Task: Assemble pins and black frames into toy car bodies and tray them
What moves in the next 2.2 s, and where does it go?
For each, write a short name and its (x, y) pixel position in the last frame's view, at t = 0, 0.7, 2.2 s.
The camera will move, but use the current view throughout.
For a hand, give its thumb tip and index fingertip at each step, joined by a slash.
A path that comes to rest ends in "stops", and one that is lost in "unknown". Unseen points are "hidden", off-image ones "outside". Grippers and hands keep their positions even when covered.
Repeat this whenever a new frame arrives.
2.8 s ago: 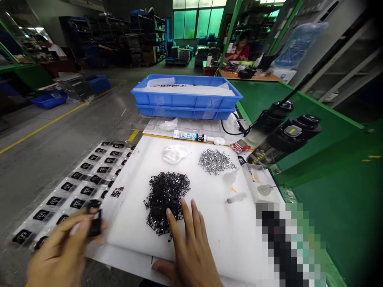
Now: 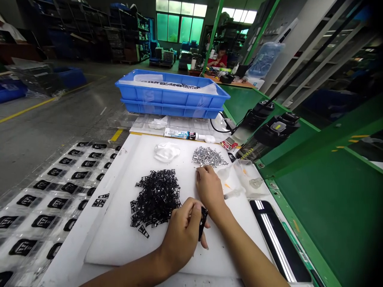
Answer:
dark toy car body: (202, 221) (196, 216) (198, 219)
left hand: (200, 202)/(206, 218) (192, 200)/(197, 207) (199, 201)/(198, 207)
right hand: (195, 175)/(198, 172) (193, 172)/(197, 170) (203, 206)/(205, 212)

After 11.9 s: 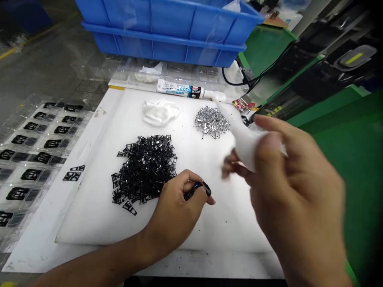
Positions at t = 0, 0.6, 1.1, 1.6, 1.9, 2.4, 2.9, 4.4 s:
dark toy car body: (197, 190) (203, 203) (201, 199) (200, 195) (198, 194) (197, 193) (197, 193) (214, 194)
small translucent glue bottle: (250, 145) (191, 138) stops
syringe with orange tip: hidden (249, 171) (249, 171) (249, 171) (249, 171) (249, 171) (249, 171) (270, 175)
left hand: (207, 186)/(208, 193) (210, 204)/(212, 209) (212, 196)/(208, 204) (210, 190)/(207, 196) (210, 189)/(207, 195) (208, 189)/(205, 195) (209, 188)/(205, 197) (207, 182)/(209, 168)

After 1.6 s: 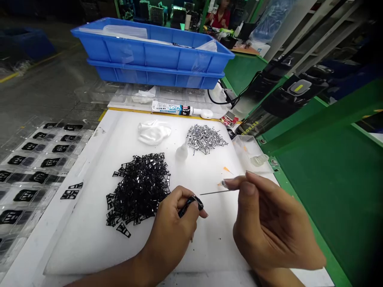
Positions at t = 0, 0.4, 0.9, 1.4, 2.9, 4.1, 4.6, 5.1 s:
dark toy car body: (191, 205) (189, 204) (189, 203) (188, 204) (203, 203) (202, 202) stops
syringe with orange tip: (233, 180) (233, 180) (233, 180) (233, 180) (249, 182) (251, 185) (255, 189) (260, 189)
left hand: (200, 200)/(198, 206) (200, 199)/(197, 205) (198, 198)/(196, 205) (199, 198)/(196, 206) (196, 192)/(199, 179) (196, 192)/(198, 179) (196, 191)/(198, 179) (194, 189)/(196, 179)
right hand: (237, 187)/(257, 171) (227, 188)/(238, 172) (234, 191)/(238, 177) unknown

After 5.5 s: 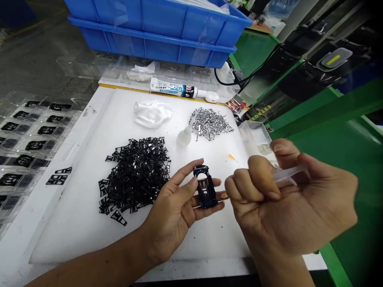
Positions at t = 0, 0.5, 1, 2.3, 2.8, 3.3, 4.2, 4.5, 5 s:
dark toy car body: (205, 187) (204, 186) (204, 186) hidden hidden (215, 198) (212, 193) (211, 193) (236, 212)
syringe with orange tip: (279, 177) (267, 181) (267, 180) (244, 158) stops
small black plastic frame: hidden hidden hidden hidden (176, 155) (188, 169) (212, 195) (211, 193) hidden
left hand: (199, 176)/(201, 161) (200, 177)/(202, 160) (199, 176)/(202, 160) outside/(283, 280) unknown
right hand: (321, 151)/(297, 153) (281, 155)/(266, 158) (278, 157)/(267, 165) (249, 151)/(266, 129) (183, 161)/(182, 162) unknown

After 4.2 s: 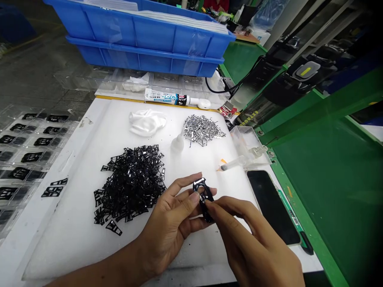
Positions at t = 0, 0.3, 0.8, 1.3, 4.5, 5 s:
dark toy car body: (204, 199) (203, 198) (226, 217) (235, 242) outside hidden
left hand: (201, 192)/(201, 176) (202, 193)/(201, 177) (218, 230)/(213, 199) (222, 255)/(249, 252) outside/(5, 256) unknown
right hand: (228, 227)/(208, 205) (216, 228)/(209, 201) (229, 218)/(236, 210) (243, 241)/(249, 241) unknown

